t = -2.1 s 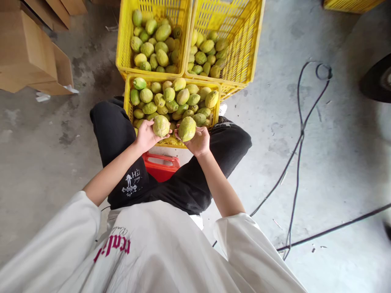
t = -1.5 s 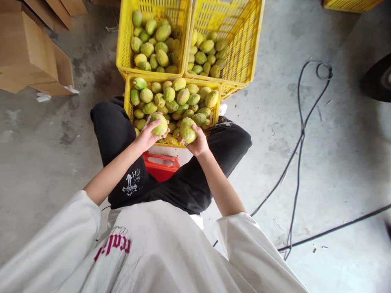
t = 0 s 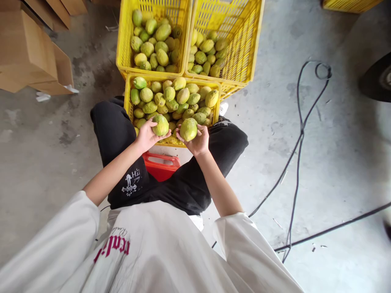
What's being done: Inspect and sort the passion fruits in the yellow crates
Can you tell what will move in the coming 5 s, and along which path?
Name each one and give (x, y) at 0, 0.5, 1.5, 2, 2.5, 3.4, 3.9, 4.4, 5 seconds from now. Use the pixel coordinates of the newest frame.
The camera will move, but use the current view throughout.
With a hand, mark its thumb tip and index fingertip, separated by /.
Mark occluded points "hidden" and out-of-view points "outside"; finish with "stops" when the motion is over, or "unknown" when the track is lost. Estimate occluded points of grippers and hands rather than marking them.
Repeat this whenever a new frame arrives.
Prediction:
round green-yellow fruit: (160, 125) (159, 124) (155, 124) (150, 128) (156, 143) stops
oval green fruit: (189, 129) (188, 131) (192, 143) (191, 137) (175, 145) (176, 149) (179, 148) stops
left hand: (158, 122)/(159, 116) (156, 121)/(157, 115) (151, 118)/(151, 114) (156, 125)/(152, 117) (151, 139)/(157, 133) stops
right hand: (194, 122)/(187, 121) (192, 124)/(188, 124) (193, 135)/(192, 134) (192, 133)/(189, 129) (179, 139)/(174, 138) (180, 145)/(176, 140) (179, 141)/(176, 141) stops

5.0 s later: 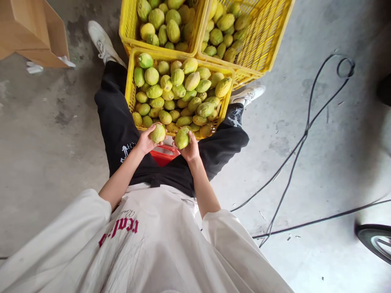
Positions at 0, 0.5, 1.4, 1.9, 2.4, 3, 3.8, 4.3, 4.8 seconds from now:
oval green fruit: (182, 138) (181, 136) (181, 136) (184, 135) (184, 135) (186, 136) (184, 139) (181, 118) hidden
right hand: (185, 131)/(182, 129) (184, 131)/(181, 130) (188, 132)/(184, 128) (187, 132)/(184, 129) (187, 130)/(184, 129) (192, 134)/(187, 127) (186, 138)/(186, 130) (185, 119)/(185, 119) unknown

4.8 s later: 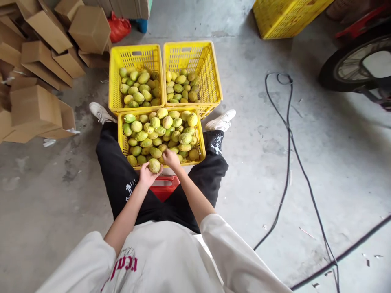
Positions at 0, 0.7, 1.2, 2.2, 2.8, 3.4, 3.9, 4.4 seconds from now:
round green-yellow fruit: (155, 166) (168, 124) hidden hidden hidden hidden hidden hidden
left hand: (151, 162)/(152, 159) (164, 122)/(167, 115) (157, 147)/(156, 146) (150, 170)/(151, 169) (156, 156)/(158, 148) (153, 161)/(149, 152) (153, 155)/(145, 156) (150, 159)/(147, 155)

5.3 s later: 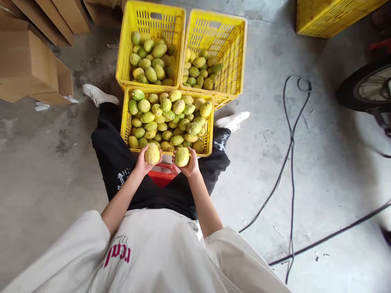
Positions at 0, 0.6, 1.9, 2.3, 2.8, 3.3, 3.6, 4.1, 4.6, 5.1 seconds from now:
right hand: (185, 145)/(180, 148) (180, 147)/(175, 147) (183, 146)/(176, 147) (180, 147)/(172, 145) (182, 145)/(174, 144) (180, 147)/(173, 145) (178, 146)/(173, 145) (180, 147)/(174, 144) (184, 146)/(177, 144) (181, 148)/(173, 144)

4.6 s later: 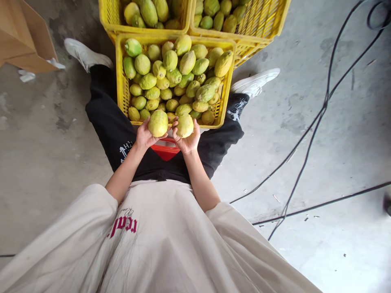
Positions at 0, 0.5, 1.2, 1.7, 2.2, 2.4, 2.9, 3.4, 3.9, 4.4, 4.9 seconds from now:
right hand: (191, 116)/(183, 115) (187, 119)/(178, 115) (187, 116)/(180, 117) (186, 118)/(178, 117) (185, 116)/(178, 117) (187, 119)/(180, 113) (186, 118)/(180, 119) (187, 117)/(182, 112) (188, 118)/(181, 116) (183, 114)/(178, 117) (186, 119)/(180, 113)

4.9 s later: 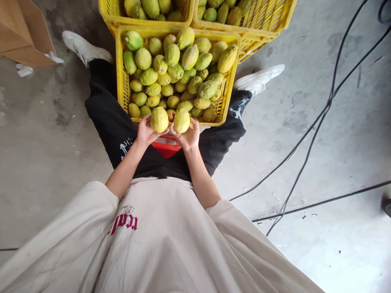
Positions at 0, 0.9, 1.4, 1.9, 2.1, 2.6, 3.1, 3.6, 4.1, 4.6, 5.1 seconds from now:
smaller yellow-green fruit: (181, 121) (180, 124) (182, 121) (182, 126) (182, 121) (183, 124) (187, 123) (179, 125) (179, 121) (179, 118) (187, 112)
left hand: (150, 113)/(162, 108) (147, 111)/(163, 107) (146, 113)/(161, 108) (148, 112)/(164, 108) (147, 114)/(161, 107) (147, 110)/(165, 109) (150, 113)/(162, 108) (147, 112)/(167, 109) (147, 112)/(164, 109) (148, 112)/(162, 108) (146, 105)/(161, 99)
right hand: (187, 116)/(181, 110) (185, 115)/(177, 112) (188, 113)/(181, 108) (186, 114)/(180, 112) (188, 117)/(182, 108) (187, 113)/(182, 112) (191, 113)/(185, 111) (183, 115)/(176, 114) (183, 118)/(175, 111) (183, 109)/(177, 109) (193, 106)/(186, 100)

